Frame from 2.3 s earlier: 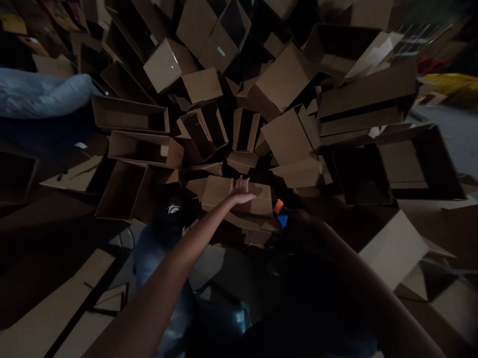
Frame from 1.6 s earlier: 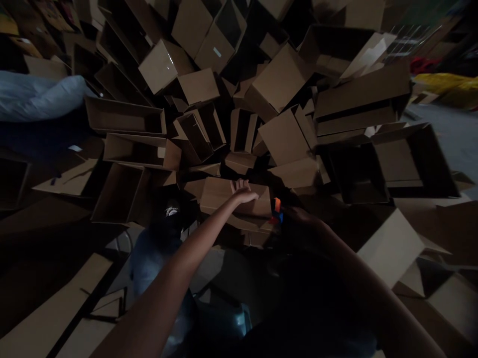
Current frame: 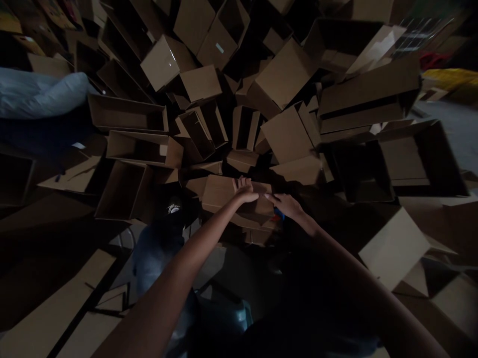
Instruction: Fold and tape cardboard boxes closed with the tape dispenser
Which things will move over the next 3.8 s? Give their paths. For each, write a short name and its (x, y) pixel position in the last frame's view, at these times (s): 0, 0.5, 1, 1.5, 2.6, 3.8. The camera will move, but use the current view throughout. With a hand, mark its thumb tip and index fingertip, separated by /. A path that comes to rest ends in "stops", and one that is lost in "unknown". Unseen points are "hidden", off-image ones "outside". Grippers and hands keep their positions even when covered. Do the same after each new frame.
long brown cardboard box: (237, 197) (237, 197) (236, 196) (237, 196) (224, 197) (223, 196)
left hand: (260, 196)/(249, 179) (260, 196)/(249, 180) (261, 189)/(251, 180) (257, 186)/(251, 180) (264, 188)/(258, 181) (268, 190)/(260, 181)
right hand: (267, 195)/(269, 202) (267, 195)/(269, 200) (294, 197)/(290, 192) (272, 217)/(274, 200) unknown

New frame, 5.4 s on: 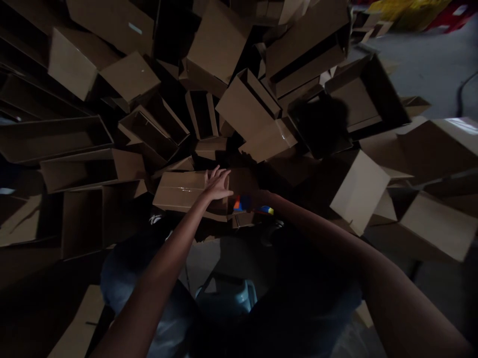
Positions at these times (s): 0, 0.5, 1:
left hand: (231, 192)/(232, 171) (231, 182)/(231, 171) (230, 182)/(230, 171)
right hand: (249, 213)/(244, 200) (239, 216)/(240, 204) (233, 215)/(234, 205)

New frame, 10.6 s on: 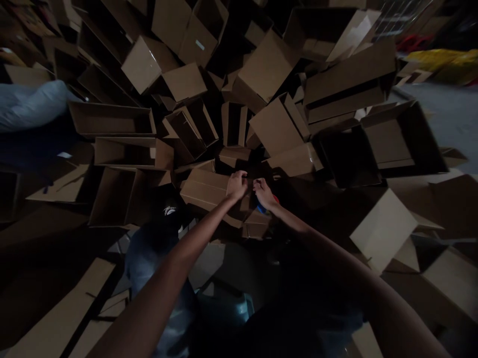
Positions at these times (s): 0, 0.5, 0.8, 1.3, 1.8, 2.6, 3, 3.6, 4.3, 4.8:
long brown cardboard box: (215, 193) (217, 196) (220, 196) (231, 181) (241, 177) (228, 172) (230, 168) (229, 174) (224, 178) (225, 179)
left hand: (244, 180)/(248, 175) (191, 176)/(187, 174) (204, 184)/(201, 184) (201, 179)/(200, 172) unknown
right hand: (252, 182)/(251, 184) (241, 190)/(243, 189) unknown

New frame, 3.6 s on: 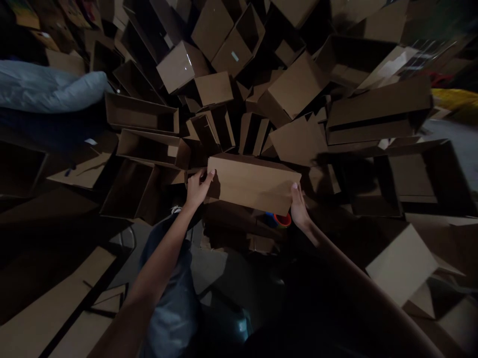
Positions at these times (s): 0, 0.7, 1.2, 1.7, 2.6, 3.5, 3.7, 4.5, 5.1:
left hand: (213, 171)/(213, 174) (229, 187)/(210, 175) (230, 188)/(212, 176) (228, 185)/(213, 175) (224, 184)/(215, 174) (221, 180)/(214, 170) (219, 180)/(213, 168) (207, 169)/(211, 164) (208, 174)/(213, 171)
right hand: (294, 183)/(287, 171) (264, 197)/(279, 174) (266, 196)/(284, 171) (270, 194)/(289, 169) (274, 192)/(288, 169) (274, 192)/(287, 170) (274, 192)/(286, 170) (278, 191)/(280, 178) (277, 188)/(274, 183)

